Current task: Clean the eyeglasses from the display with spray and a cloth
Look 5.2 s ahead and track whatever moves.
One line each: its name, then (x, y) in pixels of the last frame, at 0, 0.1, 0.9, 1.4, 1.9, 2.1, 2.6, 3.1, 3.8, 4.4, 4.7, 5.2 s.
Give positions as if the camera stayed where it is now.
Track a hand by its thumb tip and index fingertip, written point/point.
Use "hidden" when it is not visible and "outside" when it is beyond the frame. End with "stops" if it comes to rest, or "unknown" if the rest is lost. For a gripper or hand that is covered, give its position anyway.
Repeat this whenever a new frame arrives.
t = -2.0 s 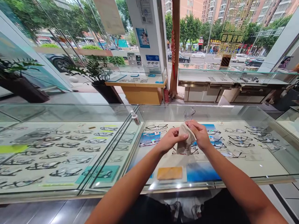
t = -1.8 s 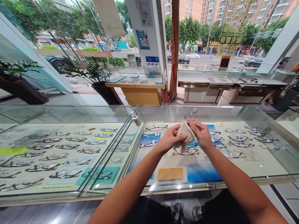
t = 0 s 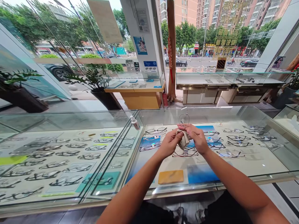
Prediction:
beige cleaning cloth: (183, 139) (183, 140) (181, 137) (178, 139) (176, 137) (176, 138) (179, 139) (176, 143) (175, 142) (168, 135) (133, 147) (104, 161)
thin metal-rimmed eyeglasses: (184, 123) (185, 123) (188, 121) (184, 124) (178, 127) (178, 128) (179, 129) (179, 133) (179, 133) (186, 123) (185, 124) (180, 125)
left hand: (184, 132)/(186, 135) (186, 133)/(186, 136) (184, 132)/(184, 130) (176, 125)/(181, 128) (179, 128)/(180, 127) (183, 131)/(180, 129) (177, 127)/(179, 130) (177, 126)/(176, 133) (174, 123)/(174, 132) (164, 117)/(164, 123) (134, 123)/(134, 126) (123, 130)/(121, 131)
right hand: (187, 129)/(177, 129) (188, 128)/(178, 128) (187, 126)/(181, 122) (185, 128)/(181, 132) (180, 133)/(183, 139) (179, 136)/(182, 142) (182, 134)/(185, 140) (178, 138)/(180, 144) (179, 137)/(181, 143) (189, 123)/(187, 127) (188, 124)/(185, 129) (182, 127)/(182, 133)

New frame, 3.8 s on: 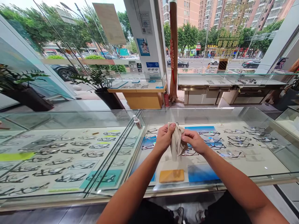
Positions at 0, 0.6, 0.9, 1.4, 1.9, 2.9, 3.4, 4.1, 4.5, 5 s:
beige cleaning cloth: (176, 141) (170, 133) (136, 144) (111, 156) stops
thin metal-rimmed eyeglasses: (180, 133) (188, 123) (186, 124) (181, 124) (188, 112) (188, 114) (177, 94) (177, 95) (178, 94) (177, 93)
left hand: (176, 123)/(176, 131) (165, 117)/(166, 123) (137, 122)/(137, 125) (127, 129)/(125, 130) (183, 118)/(177, 88) (181, 118)/(179, 103) (170, 104)/(154, 87) (170, 102)/(157, 89) (170, 100)/(157, 87) (169, 97)/(158, 83)
right hand: (181, 136)/(182, 142) (190, 123)/(188, 127) (189, 124)/(186, 129) (184, 126)/(183, 132) (190, 112)/(192, 122) (190, 116)/(190, 125) (195, 106)/(201, 86) (193, 102)/(197, 92) (193, 100)/(196, 89) (192, 98)/(196, 88)

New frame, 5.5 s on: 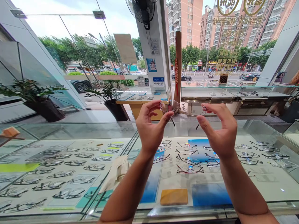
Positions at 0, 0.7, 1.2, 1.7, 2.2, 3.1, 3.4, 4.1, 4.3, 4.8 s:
left hand: (174, 111)/(161, 102) (176, 113)/(159, 106) (177, 113)/(159, 105) (177, 113)/(160, 105) (176, 112)/(160, 103) (176, 111)/(166, 104) (176, 111)/(166, 103) (176, 112)/(161, 104) (177, 112)/(161, 104) (177, 112)/(167, 103)

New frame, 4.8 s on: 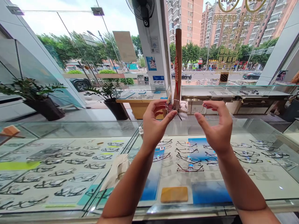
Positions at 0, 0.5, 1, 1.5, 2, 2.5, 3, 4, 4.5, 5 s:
thin metal-rimmed eyeglasses: (184, 107) (185, 107) (183, 106) (184, 107) (184, 109) (187, 110) (185, 112) (182, 111) (181, 113) (190, 118)
left hand: (178, 111)/(167, 102) (179, 111)/(168, 101) (177, 111)/(162, 101) (176, 112)/(160, 101) (179, 113)/(163, 101) (181, 113)/(166, 101) (181, 114)/(165, 104) (179, 115)/(162, 100) (177, 113)/(161, 101) (180, 115)/(183, 109)
right hand: (196, 112)/(202, 105) (194, 113)/(200, 106) (199, 112)/(201, 103) (207, 109)/(204, 104) (210, 107)/(207, 105) (210, 109)/(209, 109) (207, 106)/(206, 108) (205, 108)/(204, 108) (203, 108)/(203, 109) (191, 122)/(188, 121)

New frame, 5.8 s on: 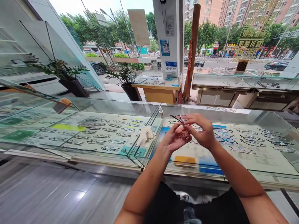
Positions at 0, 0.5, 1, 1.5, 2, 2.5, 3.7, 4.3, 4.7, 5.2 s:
thin metal-rimmed eyeglasses: (181, 121) (172, 126) (169, 134) (169, 133) (169, 134) (173, 137) stops
left hand: (184, 121)/(186, 124) (170, 125)/(170, 126) (162, 131)/(162, 132) (162, 131)/(162, 133) (162, 132)/(162, 133) (161, 133)/(160, 135) (189, 119)/(188, 122) (194, 121)/(192, 123) stops
right hand: (184, 125)/(183, 125) (179, 127)/(177, 129) (176, 136)/(177, 139) (175, 135)/(176, 137) (173, 137)/(176, 138) (174, 131)/(176, 127) (198, 121)/(195, 120) (197, 124)/(192, 123) (197, 124)/(191, 122) (196, 122)/(196, 122)

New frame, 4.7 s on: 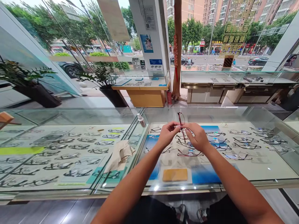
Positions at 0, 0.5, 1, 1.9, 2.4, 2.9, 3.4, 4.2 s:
dark red eyeglasses with white tag: (182, 126) (183, 128) (184, 128) (185, 127) (178, 126) (187, 122) (189, 120) (198, 115)
left hand: (182, 126)/(180, 127) (182, 128)/(179, 128) (182, 129)/(181, 128) (179, 126)/(178, 126) (165, 119)/(168, 119) (175, 125)/(178, 122) (182, 127)/(182, 126) (151, 116)/(148, 112)
right hand: (185, 130)/(179, 128) (184, 127)/(185, 128) (184, 127)/(185, 128) (186, 127)/(187, 129) (186, 130)/(189, 133) (189, 123)/(191, 125) (194, 120)/(194, 121) (202, 116)/(203, 116)

